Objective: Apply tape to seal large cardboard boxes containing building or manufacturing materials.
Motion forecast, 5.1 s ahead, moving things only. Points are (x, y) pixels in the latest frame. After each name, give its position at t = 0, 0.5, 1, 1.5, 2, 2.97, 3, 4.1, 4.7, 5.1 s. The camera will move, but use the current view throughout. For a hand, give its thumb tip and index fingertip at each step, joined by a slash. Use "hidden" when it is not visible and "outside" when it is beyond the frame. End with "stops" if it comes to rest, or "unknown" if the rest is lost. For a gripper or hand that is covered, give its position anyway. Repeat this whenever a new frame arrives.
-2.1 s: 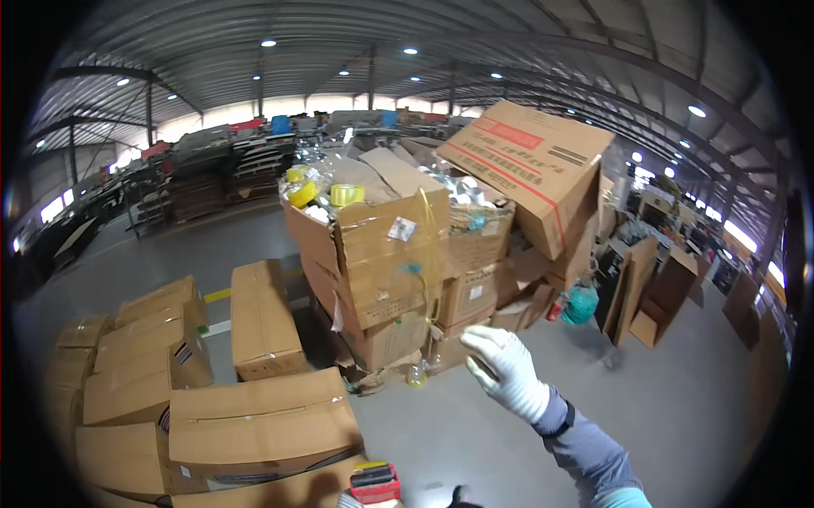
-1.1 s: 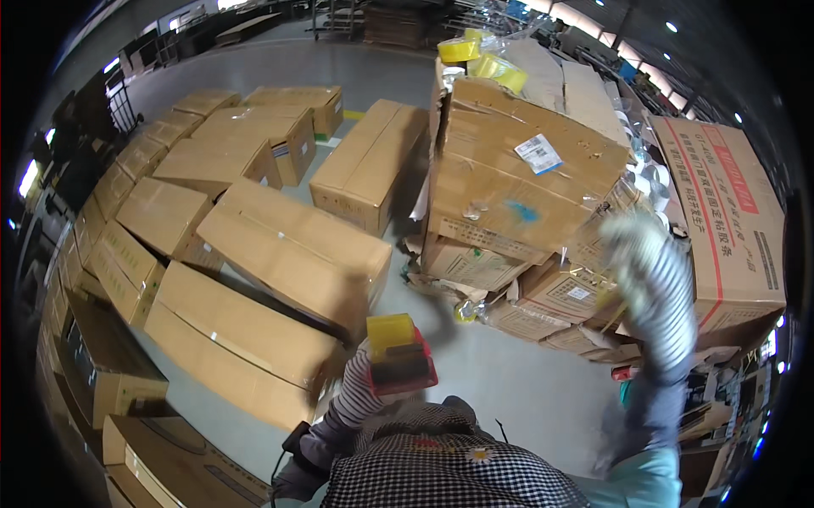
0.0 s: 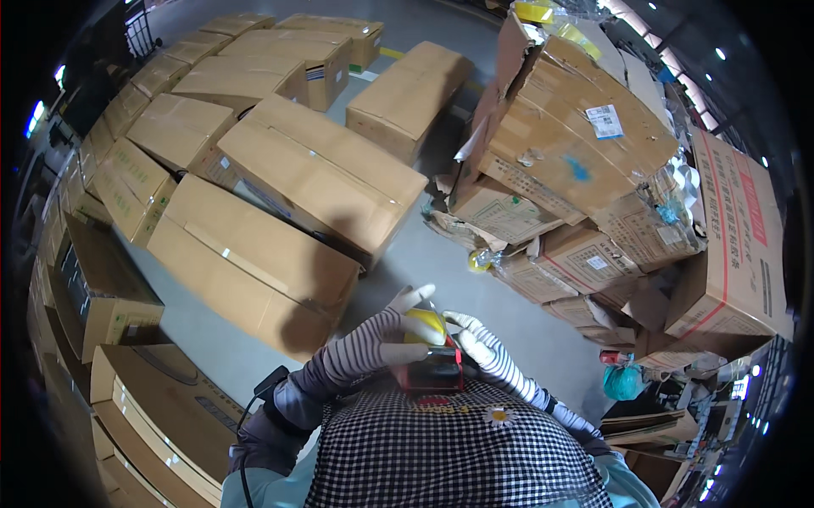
red tape dispenser with yellowish tape roll: (430, 353) (441, 355) (441, 356) (453, 361) (456, 372) (456, 379) (456, 379) (447, 361) (437, 359) (437, 345)
small knife with yellow cord: (455, 330) (493, 375) (491, 374) (497, 383) (496, 389) (475, 393) (475, 394) (478, 376) (465, 363) (477, 346)
left hand: (424, 360)/(438, 339) (431, 362)/(450, 350) (434, 363)/(448, 350) (445, 356)/(460, 336) (452, 371)/(468, 339) (450, 374)/(462, 343) (451, 373)/(464, 346) (436, 359)/(456, 356) (430, 347)/(456, 329) (426, 365)/(439, 347)
right hand: (456, 342)/(446, 318) (515, 386)/(506, 367) (516, 388)/(503, 368) (517, 395)/(503, 375) (521, 402)/(505, 383) (504, 409)/(485, 387) (505, 407)/(485, 387) (493, 386)/(489, 371) (482, 378)/(477, 362) (481, 356)/(481, 338)

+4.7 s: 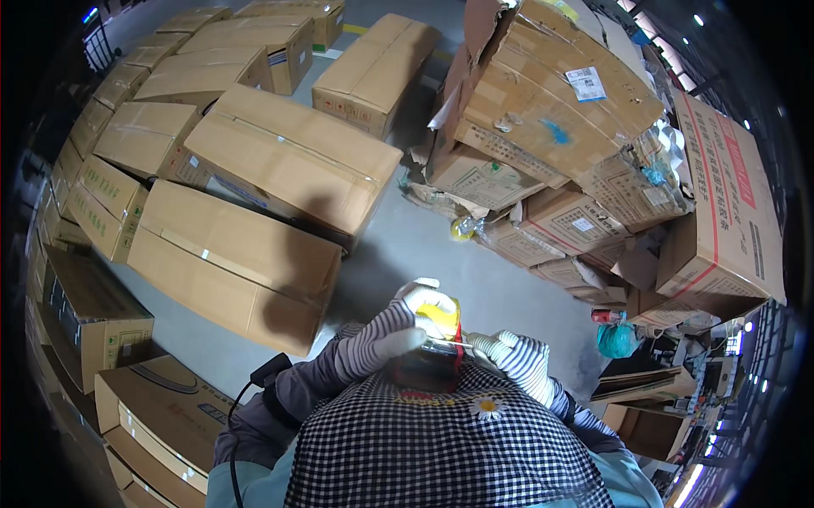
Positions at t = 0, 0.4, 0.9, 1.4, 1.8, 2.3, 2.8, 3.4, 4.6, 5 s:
red tape dispenser with yellowish tape roll: (432, 347) (430, 330) (428, 308) (471, 254) (480, 249) (448, 280) (372, 356) (336, 393) (178, 480) (94, 401)
small knife with yellow cord: (460, 344) (471, 327) (632, 159) (644, 77) (637, 52) hidden hidden hidden hidden hidden
left hand: (423, 336)/(448, 312) (421, 353)/(432, 332) (425, 319)/(431, 312) (470, 262)/(481, 253) (477, 255)/(476, 256) (438, 285)/(437, 287) (349, 358)/(355, 362) (320, 405)/(324, 398) (170, 500)/(182, 499) (89, 413)/(95, 419)
right hand: (479, 359)/(473, 343) (477, 337)/(475, 318) (627, 174)/(628, 156) (659, 100)/(659, 92) (633, 59)/(636, 53) (564, 172)/(561, 140) (400, 369)/(382, 351) (358, 385)/(322, 369) (182, 471)/(176, 460) (96, 395)/(100, 390)

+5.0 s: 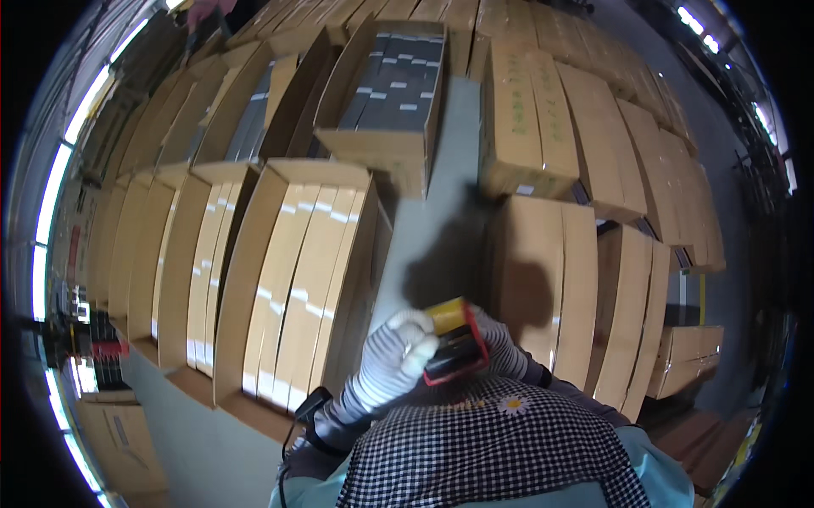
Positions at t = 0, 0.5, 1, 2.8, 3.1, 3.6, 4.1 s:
red tape dispenser with yellowish tape roll: (452, 342) (431, 149) (420, 76) (418, 1) (408, 60) (407, 64) (331, 34)
left hand: (434, 345)/(423, 353) (410, 141)/(402, 149) (364, 22)/(351, 24) (327, 106)/(313, 109) (396, 145)/(399, 162) (418, 138)/(404, 148) (401, 107)/(386, 111)
right hand: (467, 348)/(450, 317) (445, 173)/(443, 154) (425, 85)/(420, 70) (418, 3)/(421, 1) (416, 59)/(410, 58) (416, 64)/(411, 62) (344, 34)/(339, 33)

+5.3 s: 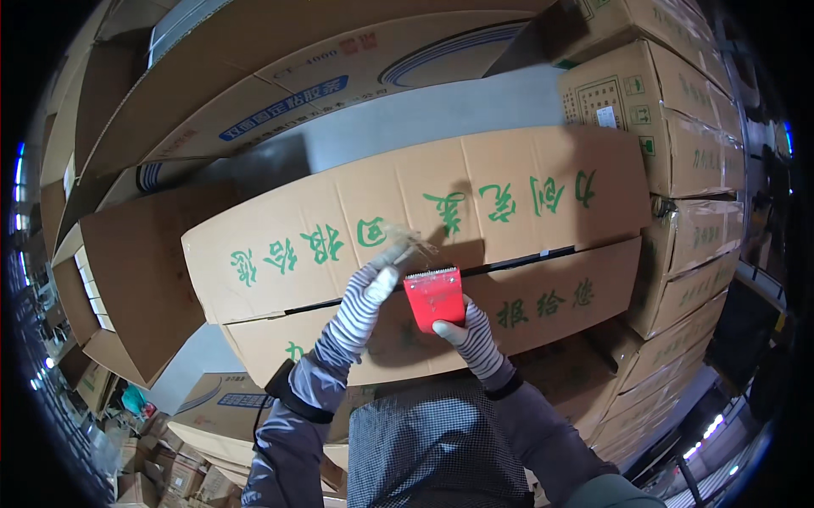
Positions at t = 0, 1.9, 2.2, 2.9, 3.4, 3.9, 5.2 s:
red tape dispenser with yellowish tape roll: (435, 298) (457, 395) (456, 374) (349, 407) (318, 295) (291, 315) (665, 249)
left hand: (391, 270)/(401, 245) (404, 295)/(384, 257) (385, 333)/(379, 306) (303, 400)/(332, 382) (225, 292)/(231, 294) (251, 307)/(230, 288) (606, 230)/(609, 234)
right hand: (435, 322)/(439, 298) (449, 389)/(458, 387) (454, 353)/(459, 360) (381, 432)/(375, 397) (314, 315)/(337, 277) (290, 333)/(311, 303) (667, 262)/(667, 255)

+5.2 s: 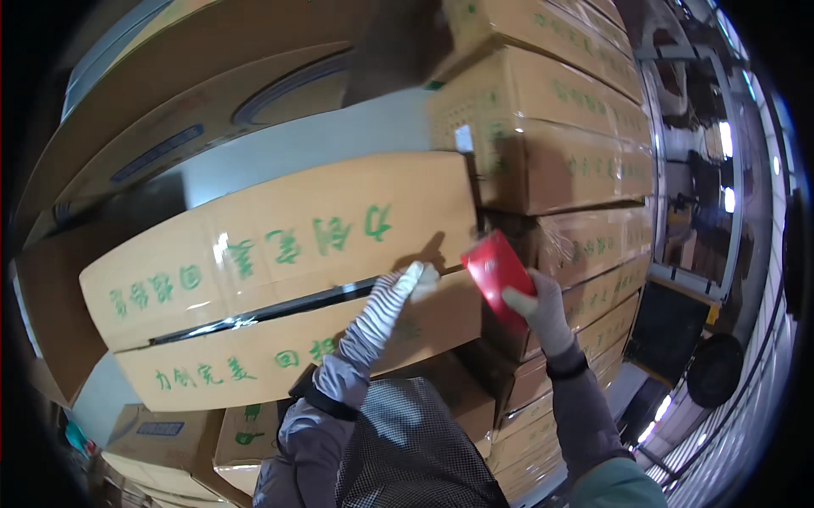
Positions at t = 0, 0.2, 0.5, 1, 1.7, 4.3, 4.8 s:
red tape dispenser with yellowish tape roll: (500, 278) (412, 348) (204, 383) (168, 354) (513, 243) (514, 291) (244, 338)
left hand: (413, 264)/(431, 266) (324, 304)/(398, 305) (165, 364)/(174, 357) (126, 330)/(112, 327) (476, 249)/(474, 216) (291, 377)/(301, 372) (143, 406)/(157, 396)
right hand: (500, 292)/(507, 283) (425, 376)/(435, 354) (212, 403)/(224, 372) (164, 363)/(179, 343) (513, 256)/(526, 250) (514, 296)/(516, 297) (246, 340)/(248, 332)

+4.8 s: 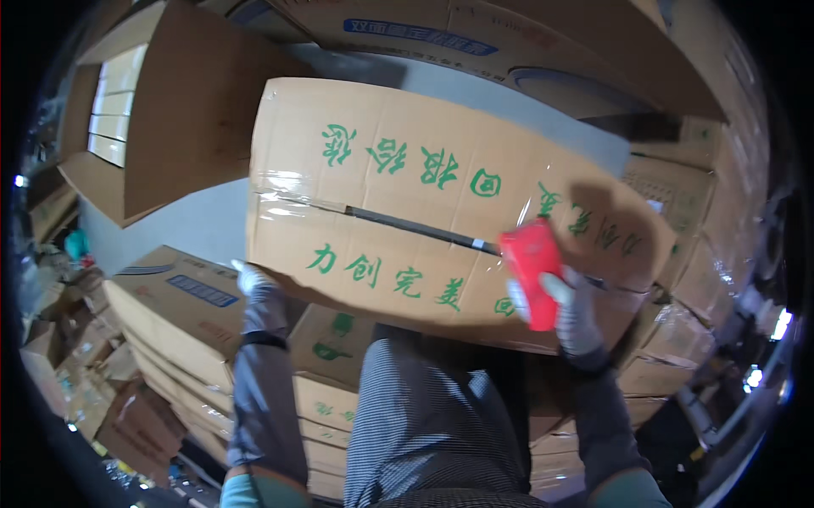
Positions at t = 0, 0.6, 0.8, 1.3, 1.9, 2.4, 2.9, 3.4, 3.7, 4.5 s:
red tape dispenser with yellowish tape roll: (534, 269) (372, 181) (377, 89) (474, 83) (710, 244) (634, 153) (605, 126) (611, 185) (574, 194) (229, 98)
left hand: (233, 256)/(256, 253) (302, 151)/(360, 142) (323, 67)/(331, 65) (288, 77)/(277, 67) (665, 229)/(673, 210) (593, 157)/(571, 152) (279, 114)/(260, 99) (271, 141)/(275, 148) (299, 169)/(303, 180) (103, 195)/(116, 193)
right hand: (548, 274)/(535, 266) (402, 215)/(416, 185) (380, 88)/(401, 91) (460, 67)/(477, 77) (702, 241)/(703, 227) (636, 179)/(651, 163) (595, 147)/(611, 144) (599, 200)/(614, 198) (554, 206)/(582, 209) (204, 118)/(240, 107)

